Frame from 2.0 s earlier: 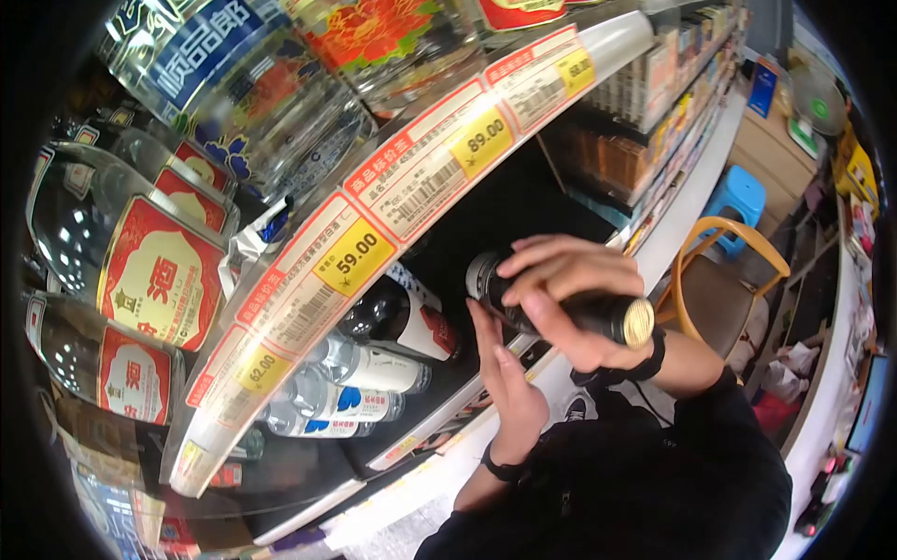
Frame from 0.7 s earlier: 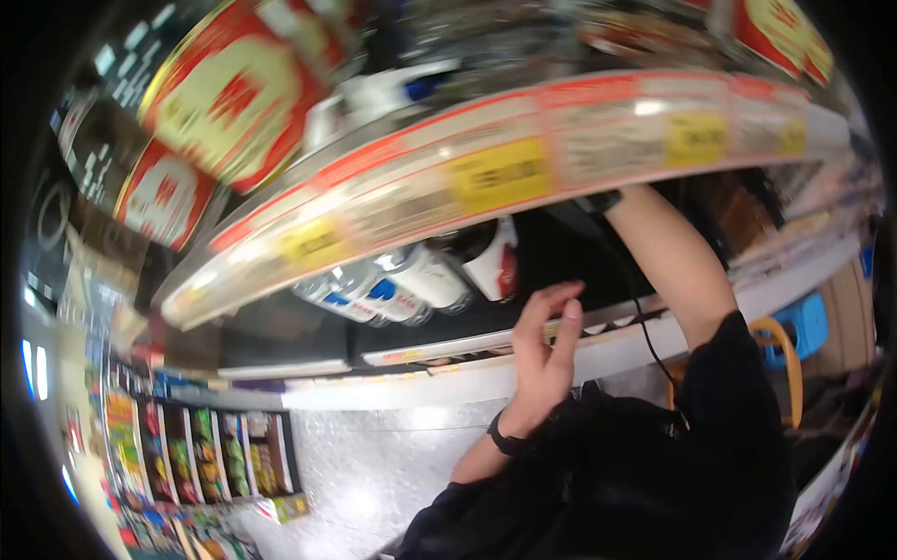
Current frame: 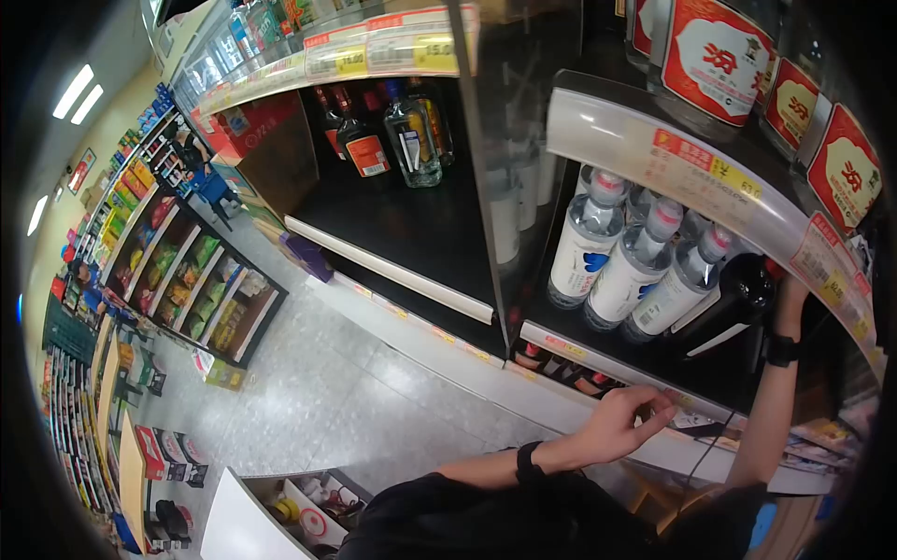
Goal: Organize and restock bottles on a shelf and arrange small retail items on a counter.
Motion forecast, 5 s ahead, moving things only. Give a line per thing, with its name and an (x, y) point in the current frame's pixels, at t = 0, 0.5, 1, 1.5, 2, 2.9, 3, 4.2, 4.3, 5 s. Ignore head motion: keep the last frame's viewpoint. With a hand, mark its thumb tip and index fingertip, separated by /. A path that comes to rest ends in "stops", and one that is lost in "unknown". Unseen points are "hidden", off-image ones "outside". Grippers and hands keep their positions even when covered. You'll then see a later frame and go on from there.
dark flat bottle with orange label and red cap: (364, 144) (364, 144) (364, 144) (364, 144) (350, 142) (410, 336) (432, 375) (742, 415) (750, 400) (767, 345)
left hand: (668, 410)/(667, 405) (584, 455)/(585, 454) (468, 421)/(477, 424) (330, 255)/(340, 260) (310, 210)/(318, 214) (367, 290)/(390, 274) (390, 325)/(416, 305) (724, 415)/(740, 388) (733, 404)/(745, 378) (764, 352)/(751, 326)
right hand: (814, 228)/(812, 214) (766, 469)/(764, 440) (534, 489)/(532, 474) (303, 144)/(329, 106) (325, 94)/(333, 85) (313, 333)/(306, 355) (341, 400)/(336, 427) (809, 416)/(802, 436) (821, 386)/(814, 405) (819, 286)/(822, 282)

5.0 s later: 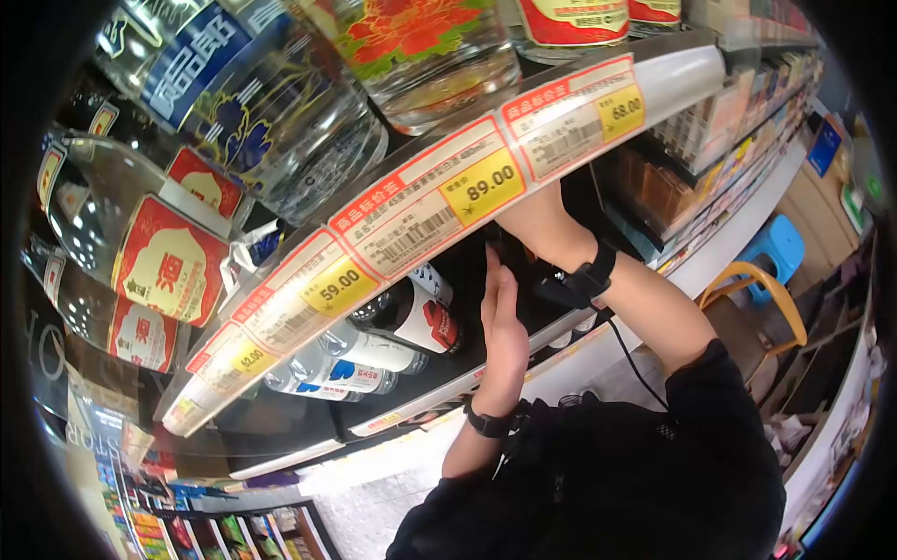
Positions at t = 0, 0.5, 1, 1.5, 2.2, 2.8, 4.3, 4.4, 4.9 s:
clear glass bottle with blue cap: (230, 380) (230, 380) (230, 380) (230, 380) (230, 380) (230, 380) (223, 405) (218, 412) (251, 454)
left hand: (497, 273)/(487, 249) (508, 268)/(491, 245) (509, 304)/(515, 291) (509, 344)/(522, 332) (522, 448)/(513, 459) (411, 541)/(418, 543) (236, 468)/(244, 476) (237, 467)/(244, 473) (232, 480)/(230, 458)
right hand: (464, 161)/(472, 146) (418, 124)/(427, 104) (486, 150)/(494, 131) (446, 142)/(452, 120) (541, 390)/(540, 376) (434, 528)/(432, 522) (202, 417)/(197, 402) (201, 426)/(194, 412) (218, 479)/(208, 466)

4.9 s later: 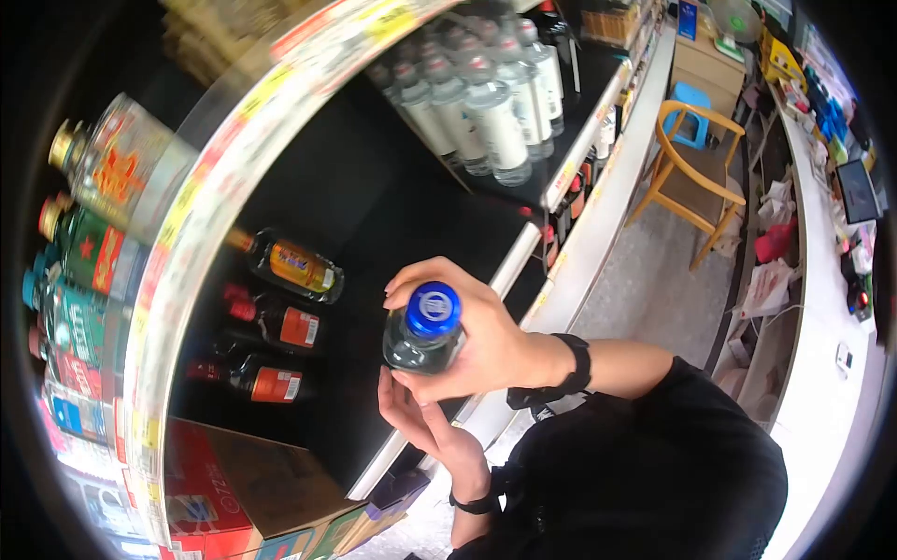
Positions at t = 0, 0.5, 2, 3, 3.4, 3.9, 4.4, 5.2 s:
clear glass bottle with blue cap: (421, 336) (708, 237) (588, 16) hidden hidden hidden hidden (561, 14)
left hand: (418, 387)/(382, 369) (691, 253)/(652, 224) (608, 49)/(583, 50) (596, 58)/(593, 59) (599, 69)/(598, 69) (597, 77)/(594, 79) (590, 101)/(588, 104) (663, 168)/(659, 167)
right hand: (407, 369)/(396, 302) (729, 241)/(748, 183) (584, 20)/(576, 3) (517, 30)/(510, 19) (521, 33)/(511, 24) (520, 28)/(509, 23) (538, 23)/(531, 20) (651, 71)/(647, 64)

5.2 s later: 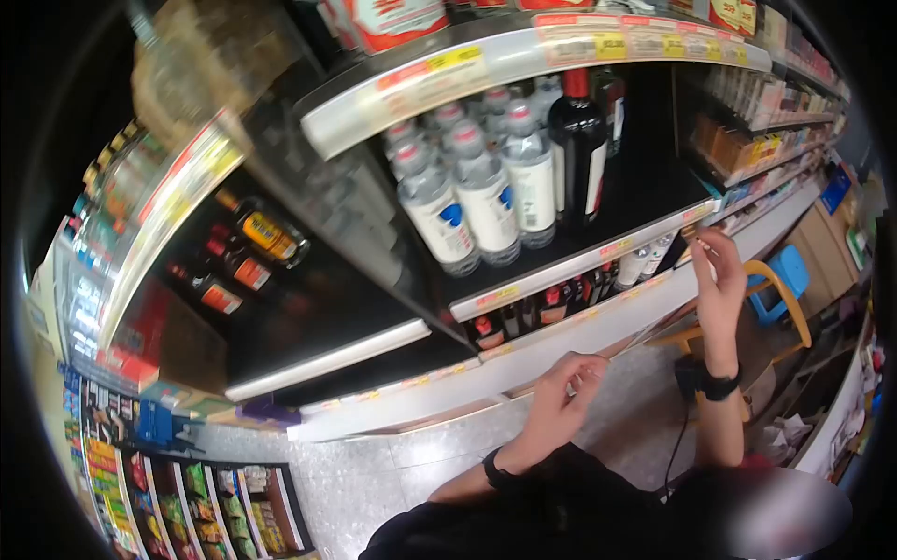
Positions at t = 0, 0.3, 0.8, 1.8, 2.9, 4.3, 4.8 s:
clear bottle with yellow label and gold cap: (269, 232) (269, 232) (269, 232) (264, 256) (454, 443) (683, 168) (639, 140)
left hand: (596, 368)/(600, 362) (545, 445)/(549, 433) (337, 410)/(349, 406) (252, 379)/(260, 377) (361, 405)/(397, 373) (679, 216)/(663, 198) (655, 182)/(638, 175)
right hand: (696, 243)/(700, 230) (634, 358)/(638, 349) (279, 362)/(276, 350) (225, 207)/(233, 196) (356, 482)/(366, 498) (697, 127)/(704, 132) (610, 80)/(611, 87)

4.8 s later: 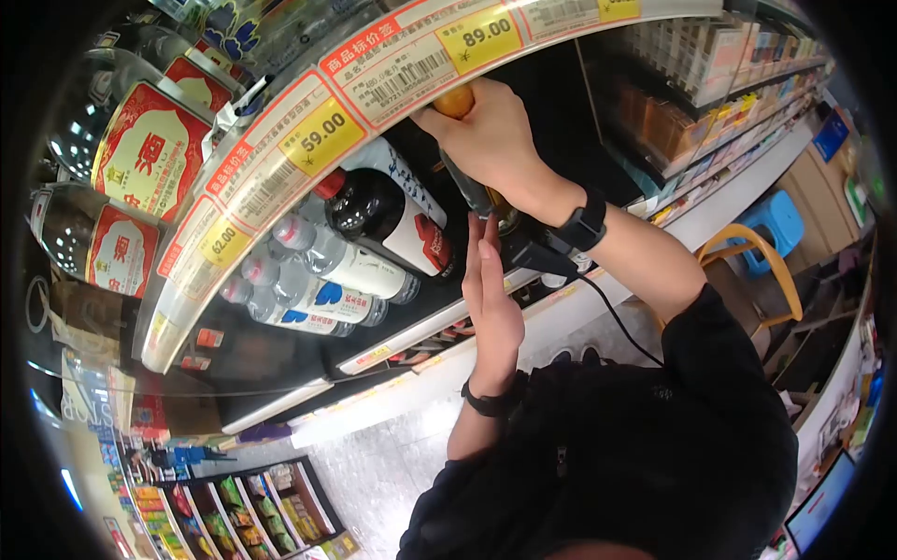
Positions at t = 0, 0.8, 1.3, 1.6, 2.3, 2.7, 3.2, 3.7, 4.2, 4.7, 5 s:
clear bottle with yellow label and gold cap: (479, 175) (435, 185) (436, 168) stops
dark flat bottle with orange label and red cap: (193, 363) (193, 363) (193, 363) (193, 363) (193, 363) (193, 363) (193, 363) (187, 360) (200, 393) (270, 452) (407, 507)
left hand: (495, 244)/(494, 215) (488, 283)/(482, 267) (464, 309)/(482, 315) (464, 331)/(467, 360) (426, 481)/(430, 494) (335, 473)/(345, 490) (213, 443)/(226, 458) (204, 434)/(215, 449) (202, 425)/(205, 421) (233, 442)/(238, 417) (335, 484)/(355, 458)
right hand: (413, 109)/(434, 104) (376, 114)/(393, 77) (427, 98)/(450, 68) (461, 144)/(491, 116) (464, 448)/(469, 446) (317, 468)/(317, 465) (157, 391)/(149, 374) (157, 362)/(163, 350) (170, 396)/(173, 398) (208, 495)/(217, 497) outside

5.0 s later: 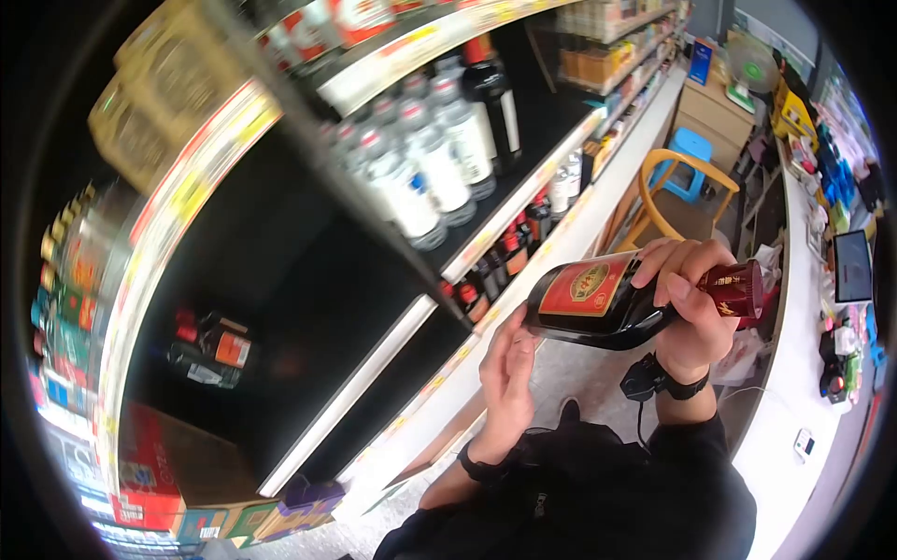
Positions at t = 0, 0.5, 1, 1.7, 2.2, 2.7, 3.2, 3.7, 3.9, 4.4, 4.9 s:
dark flat bottle with orange label and red cap: (610, 298) (676, 188) (600, 104) (556, 68) (536, 75) (526, 70) (517, 74) stops
left hand: (524, 337)/(523, 305) (652, 219)/(634, 186) (591, 131)/(566, 115) (570, 105)/(544, 107) (566, 104)/(548, 102) (564, 118)/(543, 112) (577, 128)/(558, 122) (575, 141)/(561, 134) (585, 155)/(580, 154) (589, 206)/(579, 231) (612, 323)/(607, 353)
right hand: (674, 281)/(685, 289) (716, 163)/(726, 172) (614, 71)/(625, 73) (540, 44)/(545, 48) (498, 36)/(499, 40) (493, 41)/(489, 34) (482, 40)/(481, 34) (534, 46)/(536, 43) (583, 82)/(582, 80) (628, 154)/(624, 156) (675, 257)/(672, 262)

